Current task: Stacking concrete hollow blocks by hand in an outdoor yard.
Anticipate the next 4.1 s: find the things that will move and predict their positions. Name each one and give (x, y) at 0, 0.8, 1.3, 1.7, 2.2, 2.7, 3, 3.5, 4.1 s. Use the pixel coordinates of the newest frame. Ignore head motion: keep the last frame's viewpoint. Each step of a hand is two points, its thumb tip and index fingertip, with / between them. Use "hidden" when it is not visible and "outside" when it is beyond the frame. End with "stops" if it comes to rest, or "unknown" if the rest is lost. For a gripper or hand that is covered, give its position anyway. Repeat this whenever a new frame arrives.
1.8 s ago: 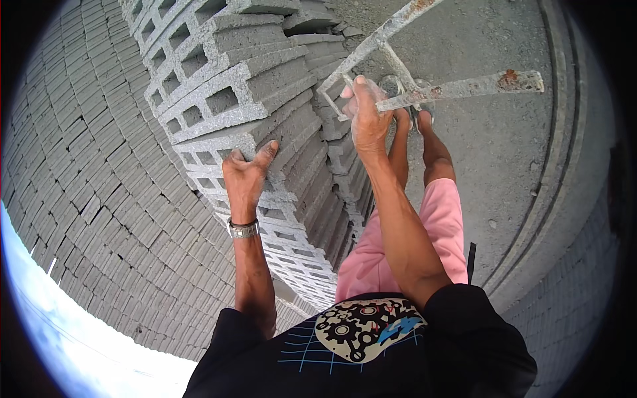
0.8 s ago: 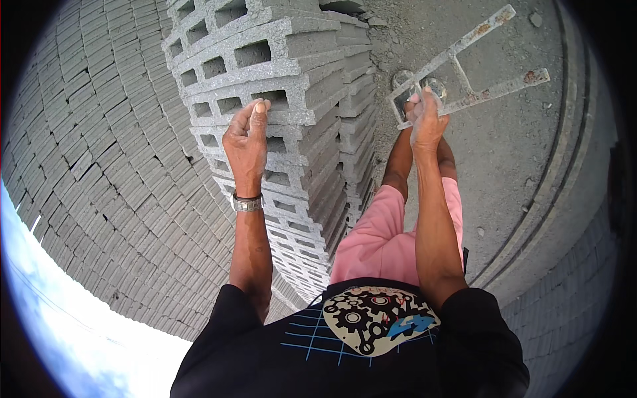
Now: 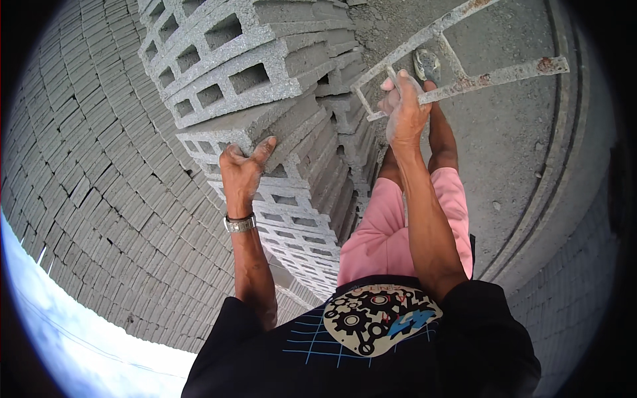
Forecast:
rusty ladder-shaped metal frame: (451, 57) (411, 64) (408, 67) (386, 62) (368, 56) (362, 55) (472, 87) (418, 92) (395, 105)
gray concrete hollow block: (244, 144) (239, 144) (241, 141) (243, 140) (242, 139) (240, 139) (229, 135) stops
gray concrete hollow block: hidden hidden hidden hidden hidden hidden (232, 173) (248, 172) (255, 178)
left hand: (273, 140)/(248, 164) (270, 135)/(244, 159) (272, 134)/(245, 157) (272, 134)/(245, 158) (275, 133)/(246, 157) (278, 128)/(251, 154) (250, 156)/(251, 154) (304, 157)/(283, 175) (281, 173)/(259, 193)
right hand: (402, 75)/(385, 87) (371, 88)/(355, 102) (367, 90)/(352, 103) (359, 87)/(345, 101) (355, 85)/(343, 100) (346, 85)/(337, 99) (413, 93)/(398, 102) (384, 110)/(373, 120) (368, 119)/(354, 132)

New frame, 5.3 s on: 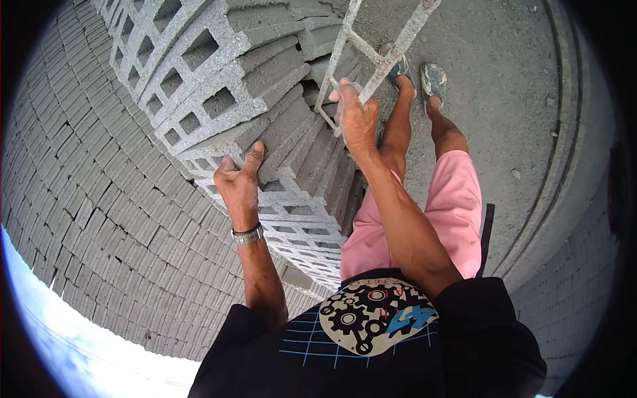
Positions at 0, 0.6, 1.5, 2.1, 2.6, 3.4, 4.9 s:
rusty ladder-shaped metal frame: (366, 49) (396, 32) (480, 69) (471, 76) (105, 273) (128, 301) (446, 78)
gray concrete hollow block: (234, 156) (230, 157) (218, 157) (218, 157) hidden hidden hidden
gray concrete hollow block: hidden hidden (246, 183) (250, 179) (243, 171) (251, 151) (265, 182)
left hand: (259, 143)/(239, 173) (257, 141)/(241, 172) (303, 157)/(288, 183) (311, 155)/(297, 174) (302, 153)/(301, 158) (296, 136)/(308, 137) (297, 176)/(283, 201)
right hand: (347, 81)/(335, 97) (365, 72)/(351, 86) (438, 100)/(424, 113) (424, 117)/(411, 132) (174, 252)/(198, 246) (163, 276)/(182, 267) (407, 103)/(390, 123)

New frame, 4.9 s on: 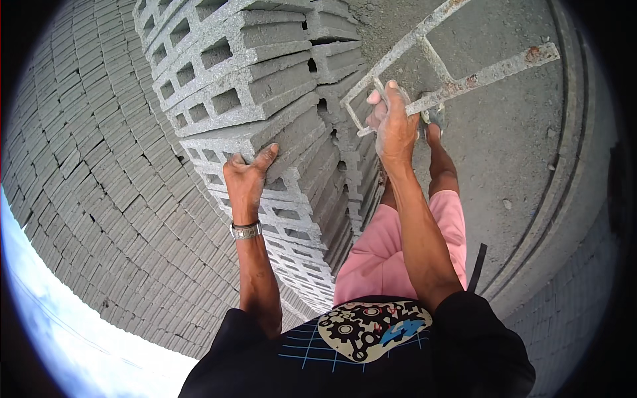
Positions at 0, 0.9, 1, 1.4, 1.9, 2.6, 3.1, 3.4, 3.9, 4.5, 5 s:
rusty ladder-shaped metal frame: (436, 61) (329, 46) (354, 39) (357, 24) (393, 26) (455, 107) (420, 111) (448, 124) (456, 159) (455, 211) (435, 214)
gray concrete hollow block: (241, 149) (242, 149) (242, 149) (244, 150) (226, 151) (226, 151) (226, 151) (226, 151) (226, 151) hidden hidden
gray concrete hollow block: hidden hidden hidden hidden hidden (251, 186) (253, 189) (251, 189) (259, 212) hidden hidden
left hand: (273, 144)/(254, 168) (274, 142)/(254, 166) (279, 143)/(259, 167) (281, 143)/(259, 167) (269, 149)/(263, 161) (293, 185)/(270, 204) (288, 190)/(265, 211) (286, 188)/(262, 209) (310, 211)/(294, 210) (322, 188)/(310, 198) (313, 204)/(299, 212)
right hand: (394, 81)/(375, 99) (341, 70)/(335, 85) (352, 72)/(345, 89) (346, 55)/(337, 76) (368, 63)/(358, 84) (411, 131)/(394, 145) (375, 131)/(357, 141) (390, 135)/(370, 144) (411, 172)/(395, 181) (398, 213)/(383, 218) (392, 218)/(381, 222)

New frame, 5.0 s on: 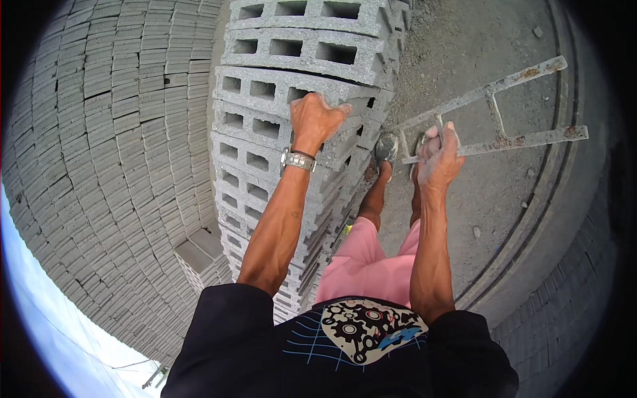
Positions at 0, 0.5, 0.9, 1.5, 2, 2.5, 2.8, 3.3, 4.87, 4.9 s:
rusty ladder-shaped metal frame: (496, 115) (455, 88) (475, 100) (413, 84) (448, 73) (442, 90) (522, 143) (462, 147) (431, 136) (437, 140)
gray concrete hollow block: (279, 93) (298, 96) (294, 96) (299, 98) (296, 98) (288, 97) (291, 93) (291, 93) hidden hidden
gray concrete hollow block: hidden hidden hidden hidden hidden hidden (287, 123) (288, 136) stops
left hand: (348, 107)/(322, 115) (340, 108)/(310, 113) (336, 110)/(305, 117) (337, 111)/(306, 115) (336, 110)/(308, 114) (344, 112)/(316, 119) (322, 131)/(305, 130) (332, 145)/(306, 157) (328, 142)/(299, 154) (328, 143)/(299, 155)
right hand: (450, 122)/(433, 131) (429, 98)/(411, 102) (431, 95)/(413, 100) (405, 95)/(392, 103) (429, 85)/(413, 90) (424, 100)/(407, 107) (483, 140)/(470, 140) (432, 153)/(417, 158) (402, 140)/(385, 144) (408, 143)/(391, 148)

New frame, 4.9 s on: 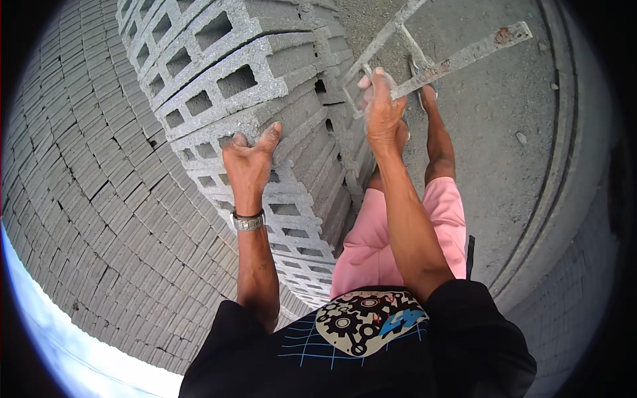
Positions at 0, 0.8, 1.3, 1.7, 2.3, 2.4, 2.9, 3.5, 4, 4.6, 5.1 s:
rusty ladder-shaped metal frame: (413, 48) (204, 214) (232, 235) stops
left hand: (278, 121)/(252, 152) (297, 231)/(292, 225) (278, 173)/(277, 167) outside unknown
right hand: (376, 70)/(362, 87) (277, 214)/(272, 185) (488, 78)/(491, 86) (580, 126)/(573, 131) unknown

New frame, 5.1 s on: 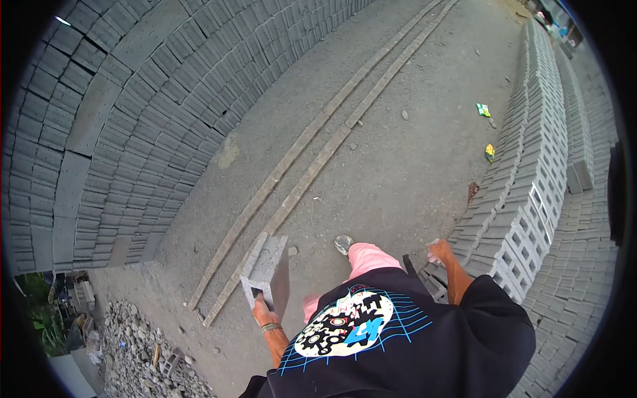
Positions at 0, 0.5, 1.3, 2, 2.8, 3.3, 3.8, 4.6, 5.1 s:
gray concrete hollow block: (267, 274) (338, 141) (404, 23) outside outside outside outside hidden hidden
left hand: (260, 290)/(262, 293) (308, 139)/(302, 147) (404, 29)/(393, 28) outside unknown
right hand: (427, 244)/(427, 249) (443, 190)/(442, 194) (423, 49)/(430, 43) outside unknown

